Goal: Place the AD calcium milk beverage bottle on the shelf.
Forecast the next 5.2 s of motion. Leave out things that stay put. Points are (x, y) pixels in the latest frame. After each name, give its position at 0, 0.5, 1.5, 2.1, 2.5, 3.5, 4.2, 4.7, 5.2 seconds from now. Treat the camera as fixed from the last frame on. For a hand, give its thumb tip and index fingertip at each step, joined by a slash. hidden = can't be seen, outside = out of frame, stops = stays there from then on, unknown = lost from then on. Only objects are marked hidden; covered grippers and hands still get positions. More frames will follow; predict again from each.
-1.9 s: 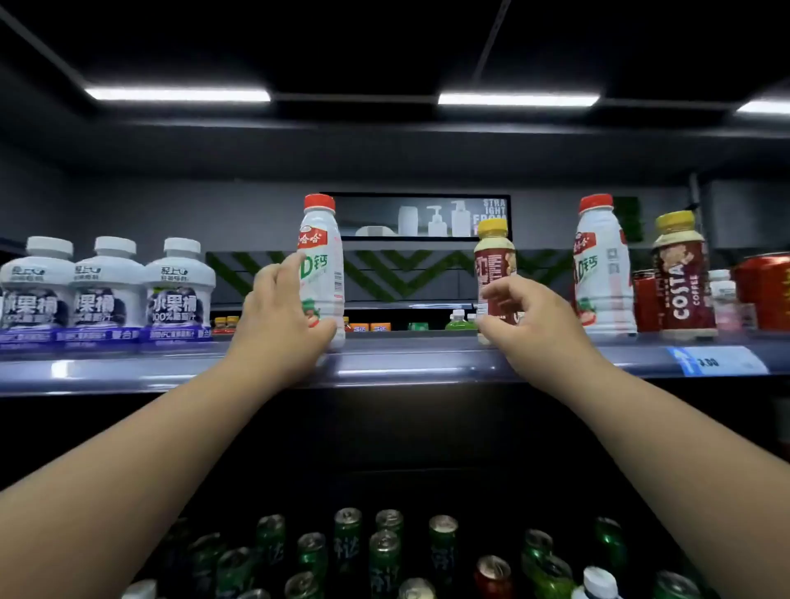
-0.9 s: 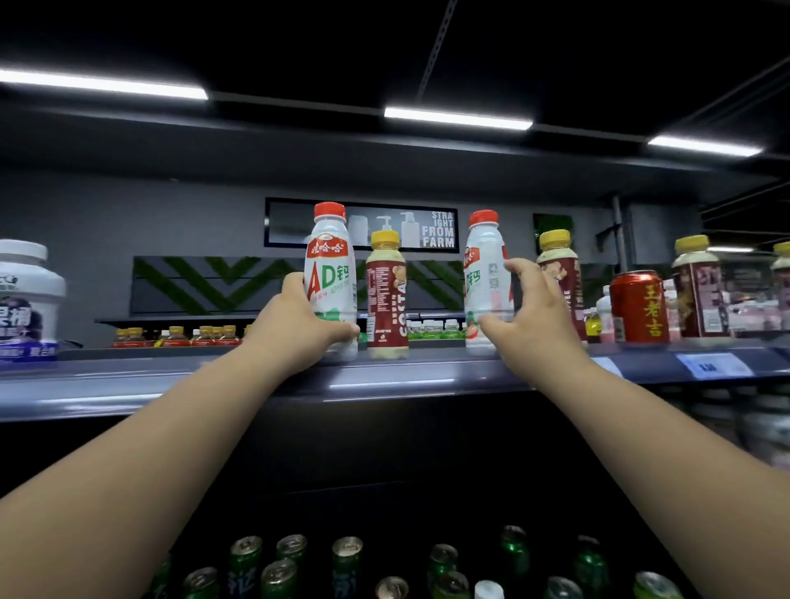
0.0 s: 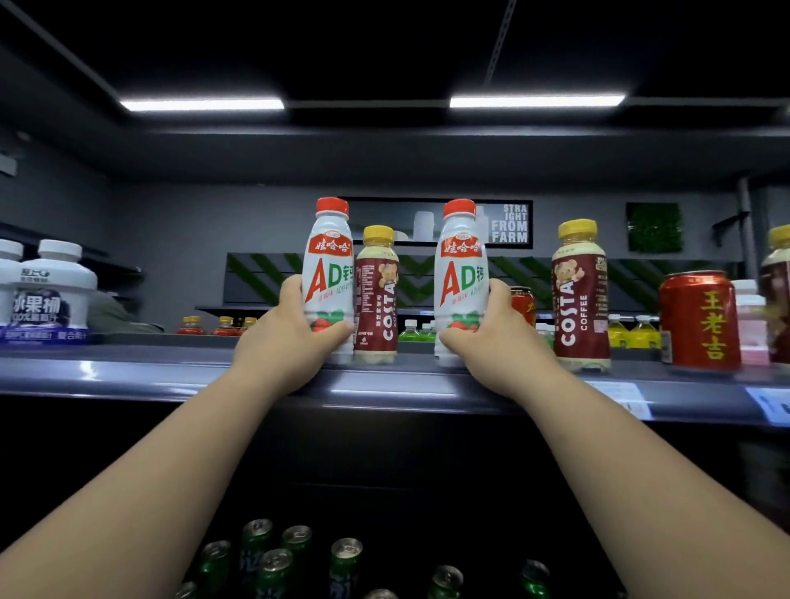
white AD calcium milk bottle with red cap: (328, 279) (316, 248) outside outside outside outside outside outside outside
white AD calcium milk bottle with red cap: (460, 282) (502, 259) outside outside outside hidden outside stops
left hand: (353, 318)/(308, 283) (347, 298)/(306, 247) outside outside outside outside outside outside outside
right hand: (439, 326)/(482, 290) (469, 306)/(508, 260) outside outside outside outside outside outside outside

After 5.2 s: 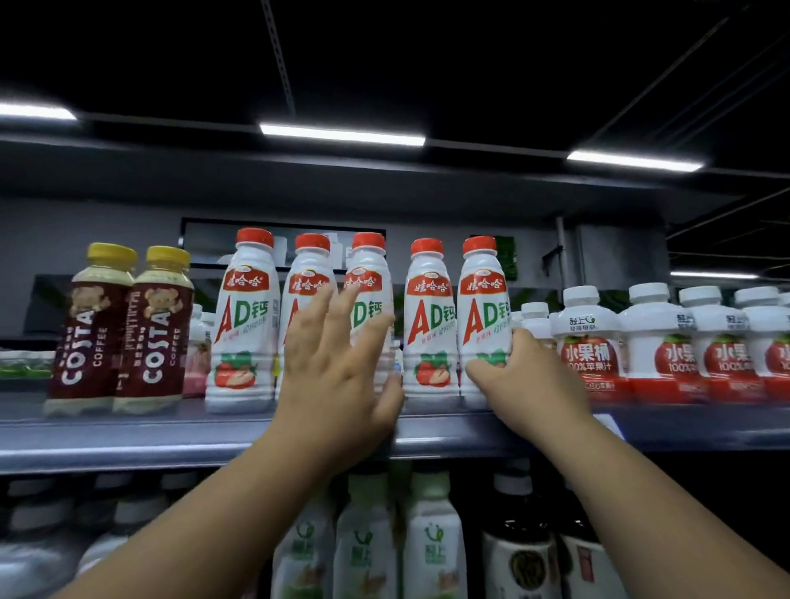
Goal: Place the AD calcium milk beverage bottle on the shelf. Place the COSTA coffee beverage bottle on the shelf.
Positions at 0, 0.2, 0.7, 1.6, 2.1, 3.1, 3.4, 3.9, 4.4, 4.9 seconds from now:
COSTA coffee bottle with yellow cap: outside outside outside outside outside (21, 320) stops
COSTA coffee bottle with yellow cap: (157, 329) (157, 329) (157, 329) (157, 329) (157, 329) (151, 327) (151, 324) (147, 325) (139, 324) (136, 324)
left hand: (400, 379)/(386, 320) (416, 387)/(405, 319) (411, 403)/(405, 343) outside/(19, 353) outside (12, 349)/outside (40, 365)/outside (46, 371)/outside (34, 363)/outside outside
right hand: (468, 359)/(497, 353) (470, 363)/(493, 356) (468, 363)/(502, 329) (9, 426)/(73, 345) (44, 352)/(109, 292) (110, 368)/(159, 285) (107, 367)/(169, 288) (104, 367)/(167, 289) (100, 365)/(164, 285) outside/(87, 308)

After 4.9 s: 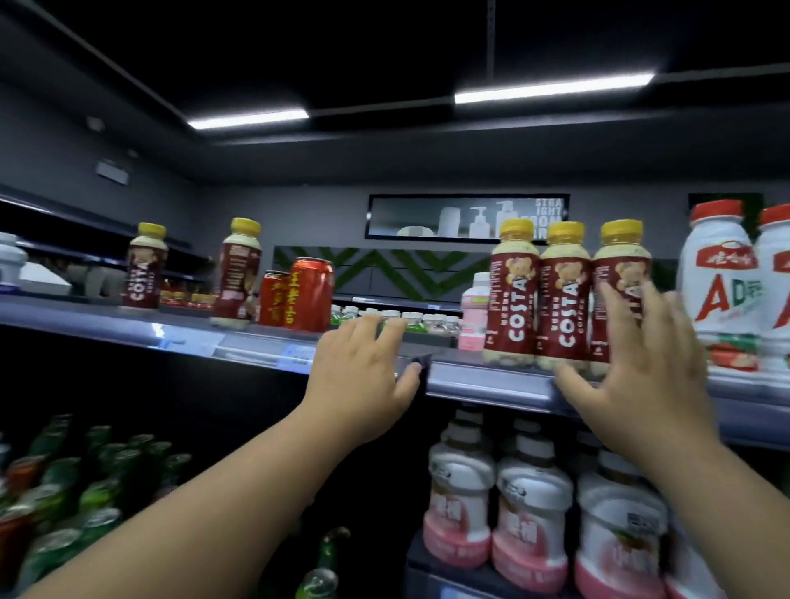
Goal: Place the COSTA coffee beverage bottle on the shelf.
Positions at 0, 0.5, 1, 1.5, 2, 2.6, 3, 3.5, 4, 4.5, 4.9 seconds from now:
COSTA coffee bottle with yellow cap: (144, 267) (144, 267) (144, 267) (147, 266) (188, 267) (169, 219) (302, 234) (405, 268) (402, 281) (413, 284) (422, 285)
COSTA coffee bottle with yellow cap: (237, 273) (237, 273) (241, 271) (235, 273) (230, 272) (235, 236) (358, 242) (460, 261) (444, 285) (463, 289) (463, 289)
left hand: (418, 362)/(398, 326) (212, 323)/(210, 300) (122, 306)/(122, 279) (151, 290)/(118, 249) (185, 288)/(168, 249) (178, 258)/(159, 211) (308, 280)/(289, 225) (417, 304)/(392, 266) (412, 311)/(390, 295) (426, 316)/(402, 291) (443, 321)/(411, 291)
right hand: (552, 356)/(611, 283) (266, 347)/(279, 289) (194, 299)/(216, 246) (193, 301)/(225, 246) (192, 300)/(220, 244) (189, 267)/(234, 209) (311, 290)/(355, 210) (423, 303)/(472, 228) (418, 321)/(456, 254) (474, 329)/(500, 282) (590, 313)/(634, 271)

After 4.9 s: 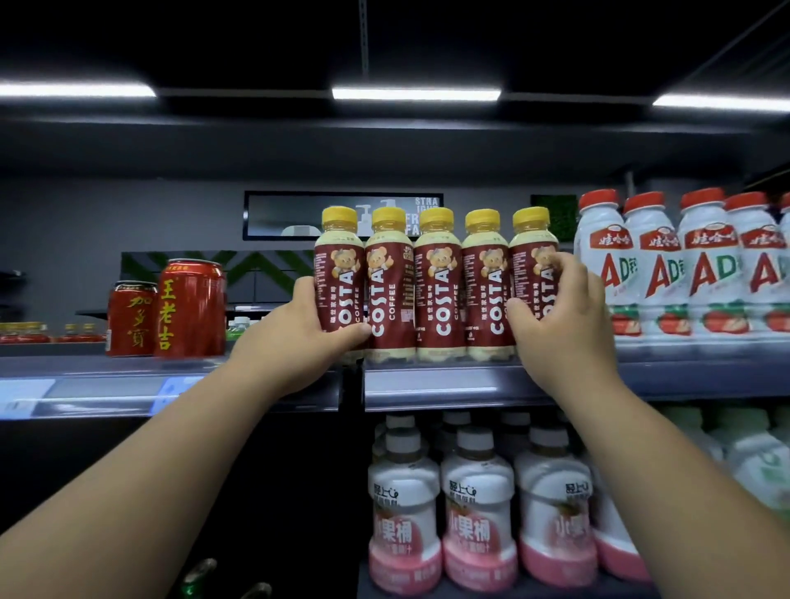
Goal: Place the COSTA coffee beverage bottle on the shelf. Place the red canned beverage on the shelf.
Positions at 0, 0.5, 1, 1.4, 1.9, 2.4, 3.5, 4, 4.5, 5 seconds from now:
left hand: (370, 322)/(326, 292) (382, 324)/(321, 289) (373, 316)/(318, 284) (366, 317)/(313, 263) (158, 345)/(143, 298) (100, 332)/(99, 305) (20, 491)/(47, 401) outside outside outside
right hand: (515, 298)/(547, 254) (521, 311)/(559, 252) (522, 310)/(560, 249) (509, 316)/(545, 253) (252, 353)/(272, 285) (158, 319)/(221, 258) (36, 490)/(106, 392) outside outside outside

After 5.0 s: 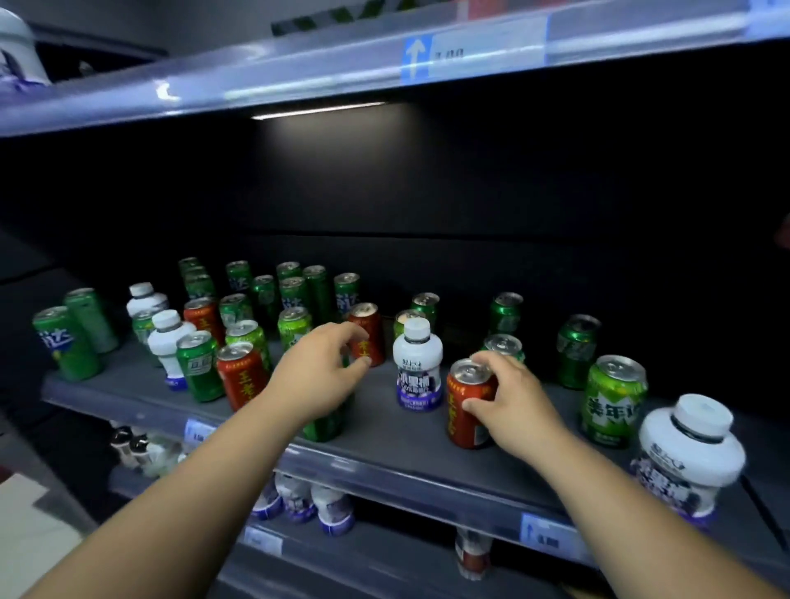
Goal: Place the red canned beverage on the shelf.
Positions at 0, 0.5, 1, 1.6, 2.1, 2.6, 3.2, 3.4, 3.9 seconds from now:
red Wanglaoji can: (469, 404) (417, 392) (398, 362) (438, 249) outside outside outside outside outside
red Wanglaoji can: (365, 333) (365, 333) (367, 332) (336, 228) outside outside outside outside outside
left hand: (368, 357)/(368, 337) (347, 321)/(349, 297) (367, 332)/(382, 301) (339, 199)/(363, 159) outside outside outside outside outside
right hand: (467, 401)/(468, 359) (414, 388)/(416, 347) (394, 359)/(395, 318) (439, 208)/(450, 154) outside outside outside outside outside

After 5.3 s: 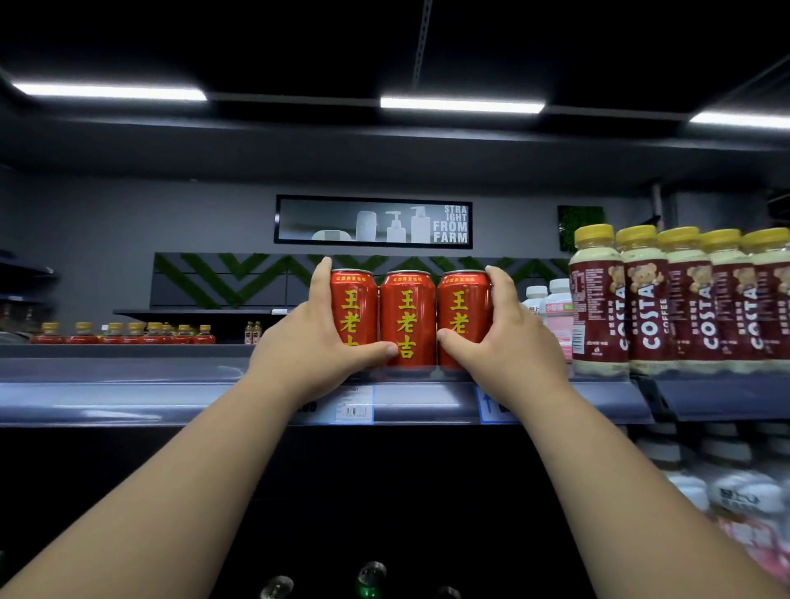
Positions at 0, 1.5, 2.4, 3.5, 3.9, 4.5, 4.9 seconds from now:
red Wanglaoji can: (465, 320) hidden hidden (492, 306) stops
red Wanglaoji can: outside outside outside outside outside (161, 351) (127, 290)
red Wanglaoji can: hidden outside outside outside outside (126, 329) (82, 303)
left hand: (398, 345)/(328, 252) outside outside outside outside/(54, 450) (157, 299)/(165, 246) (112, 280)/(112, 234)
right hand: (440, 326)/(489, 266) outside outside outside (14, 594)/(164, 445) (195, 284)/(265, 247) (146, 253)/(199, 228)

